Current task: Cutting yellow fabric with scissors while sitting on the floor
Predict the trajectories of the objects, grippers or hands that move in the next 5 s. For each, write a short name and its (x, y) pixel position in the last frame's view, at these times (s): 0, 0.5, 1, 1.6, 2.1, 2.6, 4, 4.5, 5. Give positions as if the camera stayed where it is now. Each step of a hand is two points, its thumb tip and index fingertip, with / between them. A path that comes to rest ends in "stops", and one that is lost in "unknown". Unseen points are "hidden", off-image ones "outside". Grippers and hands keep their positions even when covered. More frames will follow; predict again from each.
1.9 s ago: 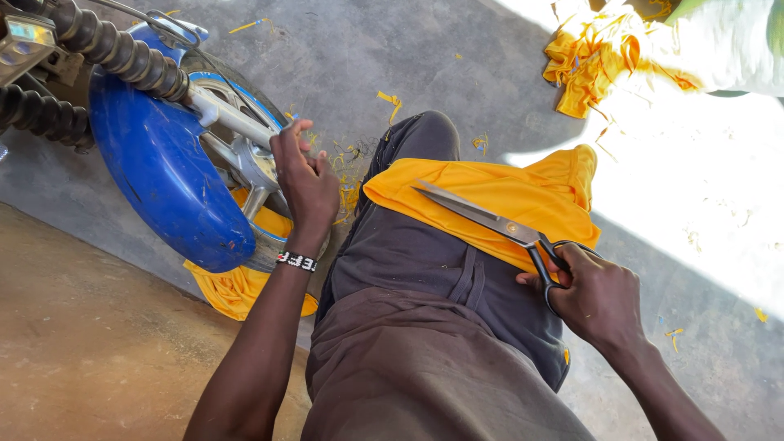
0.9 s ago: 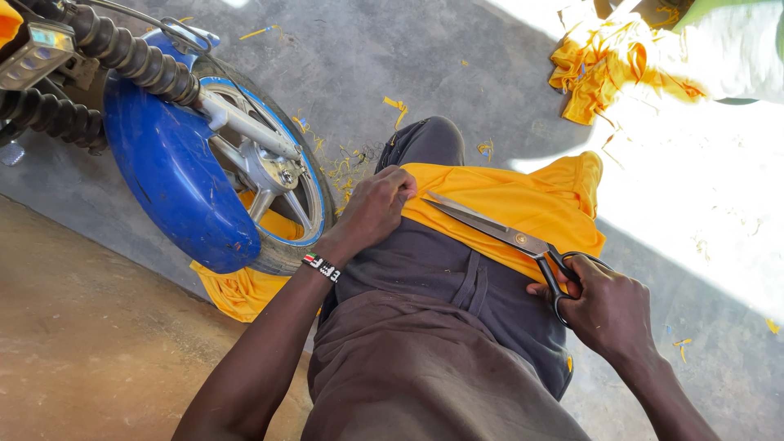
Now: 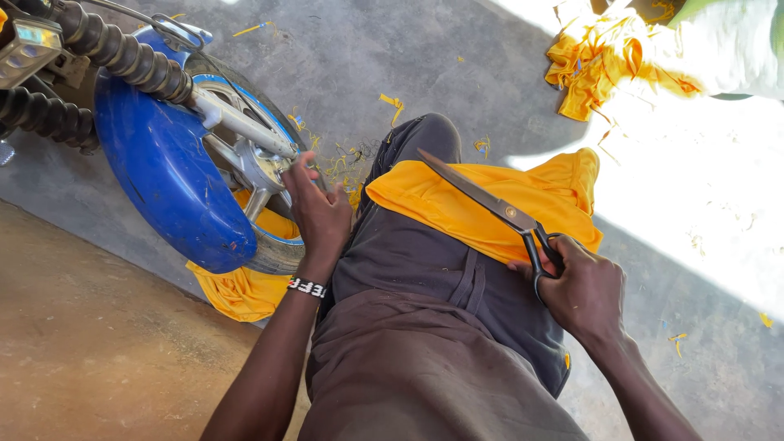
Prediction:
large black-handled scissors: (508, 213) (446, 134) (547, 118) outside (514, 196) (529, 233) (544, 296) stops
yellow fabric garment: (496, 206) (532, 211) (526, 212) (635, 198) (472, 200) (474, 208) (476, 205) (473, 205) (470, 205)
left hand: (342, 183)/(325, 157) (433, 164)/(424, 153) (476, 180)/(473, 163) (489, 61)/(510, 46) (426, 211)/(434, 206) (504, 263)/(491, 222) (502, 276)/(482, 234) stops
right hand: (519, 267)/(546, 261) (442, 199)/(471, 194) (535, 190)/(544, 179) outside (498, 259)/(511, 247) (496, 288)/(521, 277) (532, 359)/(593, 357) stops

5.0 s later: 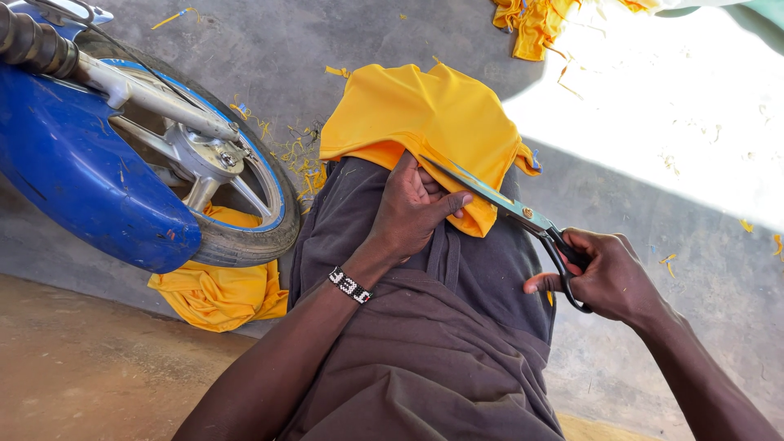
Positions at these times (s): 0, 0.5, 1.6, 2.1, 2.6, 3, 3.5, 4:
large black-handled scissors: (523, 214) (510, 203) (506, 198) (493, 191) (488, 186) (484, 186) (476, 183) (477, 183)
left hand: (472, 198)/(447, 159) (472, 199)/(441, 154) (435, 166)/(425, 145) (437, 163)/(413, 125) (424, 158)/(398, 106) (426, 160)/(399, 111) (421, 159)/(399, 121) (412, 158)/(389, 110)
right hand: (524, 287)/(586, 267) (509, 279)/(571, 255) (507, 268)/(565, 251) (497, 267)/(538, 246) (492, 269)/(535, 239) (490, 260)/(530, 245) (478, 264)/(518, 236) (478, 263)/(518, 235)

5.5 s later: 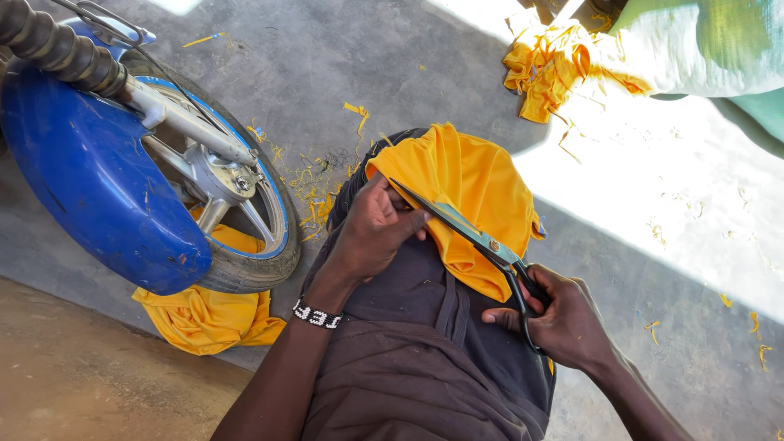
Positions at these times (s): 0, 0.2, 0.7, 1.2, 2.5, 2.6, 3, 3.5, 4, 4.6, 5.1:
yellow fabric garment: (466, 196) (467, 195) (468, 195) (471, 194) (469, 194) (469, 194) (470, 193) (472, 190) (477, 190) stops
left hand: (431, 213)/(420, 178) (442, 221)/(425, 180) (443, 220)/(424, 181) (446, 224)/(426, 197) (436, 214)/(420, 171) (439, 216)/(423, 177) (444, 222)/(428, 183) (440, 216)/(427, 181) (453, 221)/(434, 181) (454, 219)/(439, 182) (455, 216)/(441, 184)
right hand: (482, 315)/(539, 305) (476, 314)/(535, 299) (478, 314)/(536, 303) (485, 309)/(536, 299) (484, 327)/(535, 299) (483, 326)/(536, 300) (480, 313)/(526, 296) (479, 318)/(536, 296) (489, 315)/(543, 300) stops

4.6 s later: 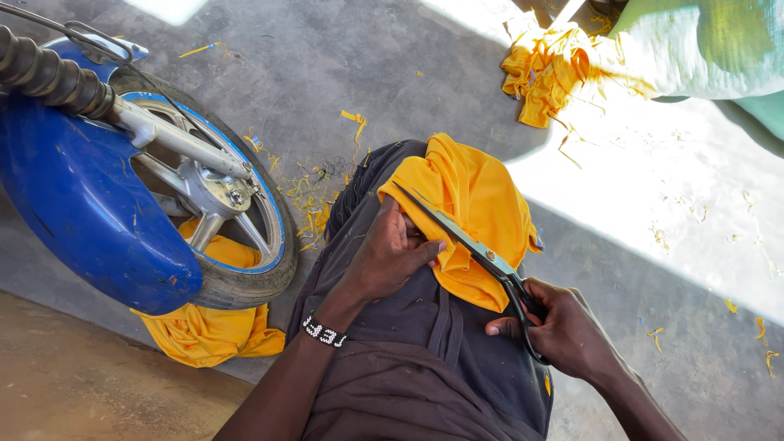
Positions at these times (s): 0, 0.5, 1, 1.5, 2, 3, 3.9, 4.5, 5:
large black-handled scissors: (489, 257) (494, 262) (503, 262) (514, 264) (511, 262) (525, 181) outside (534, 217) (551, 215)
yellow fabric garment: (468, 208) (470, 208) (474, 207) (485, 203) (484, 201) (489, 202) (573, 200) (431, 204) (435, 208)
left hand: (445, 242)/(429, 203) (446, 238)/(432, 205) (447, 220)/(443, 200) (482, 245)/(463, 200) (482, 245)/(472, 202) (491, 257)/(505, 231) (456, 67)/(478, 55) (319, 162)/(336, 149) (478, 235)/(468, 227)
right hand: (485, 328)/(536, 318) (483, 342)/(537, 323) (494, 333)/(531, 326) (498, 344)/(545, 330) (501, 341)/(534, 327) (484, 252)/(516, 248) (694, 300)/(728, 293) (506, 286)/(524, 288) (515, 283)/(538, 284)

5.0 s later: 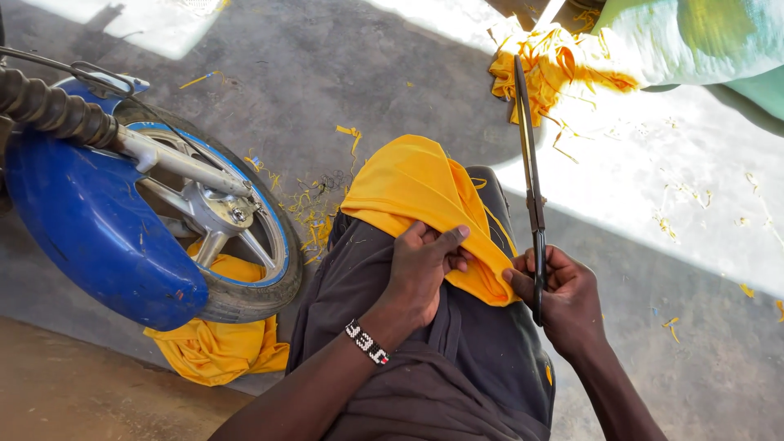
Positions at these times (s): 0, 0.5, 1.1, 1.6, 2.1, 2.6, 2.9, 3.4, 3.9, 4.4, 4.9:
large black-handled scissors: (535, 206) (623, 215) (522, 181) (544, 167) (596, 184) (540, 175) (530, 189) (510, 196) (506, 193) (502, 196) (508, 204)
yellow fabric garment: (424, 208) (475, 226) (502, 252) (509, 252) (496, 218) (457, 221) (459, 226) (467, 244) (468, 242) (463, 240) (463, 235)
left hand: (467, 231)/(459, 225) (394, 198)/(401, 202) (554, 364)/(575, 367) (460, 170)/(459, 165) (408, 96)/(424, 111) (331, 205)/(331, 224) (378, 200)/(381, 194) (406, 223)/(411, 219) (408, 211)/(411, 217) (388, 190)/(392, 200) (286, 211)/(291, 199)
right hand: (506, 275)/(529, 274) (600, 303)/(611, 283) (505, 237)/(514, 226) (514, 222)/(525, 222) (532, 229)/(557, 231) (504, 235)/(525, 228) (503, 247)/(521, 240) (497, 266)/(516, 251) (495, 262)/(511, 251) (502, 260)/(522, 246) (517, 262)/(554, 255)

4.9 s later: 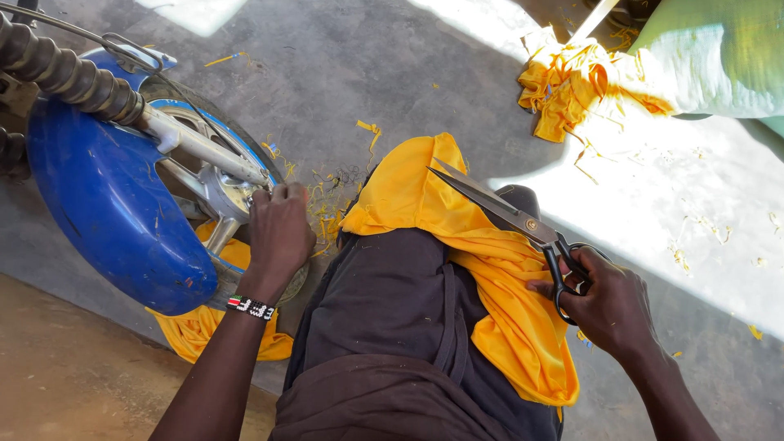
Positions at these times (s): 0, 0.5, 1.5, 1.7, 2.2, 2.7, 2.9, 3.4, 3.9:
large black-handled scissors: (530, 225) (520, 225) (524, 245) (532, 242) (510, 243) (515, 240) (525, 250) (529, 255) (510, 248)
yellow fabric garment: (480, 251) (480, 253) (487, 265) stops
left hand: (302, 207)/(309, 195) (423, 221)/(411, 220) (400, 210)/(404, 218) (400, 208)/(403, 217) (404, 213)/(404, 217) (393, 211)/(397, 213) (392, 211)/(396, 212) (405, 216)/(406, 220) (392, 217)/(399, 220)
right hand: (534, 286)/(573, 283) (526, 281)/(558, 279) (558, 298)/(579, 278) (589, 306)/(589, 277) (572, 298)/(575, 274) (560, 295)/(582, 288) (544, 309)/(592, 303) (553, 314)/(603, 309) (571, 304)/(584, 292)

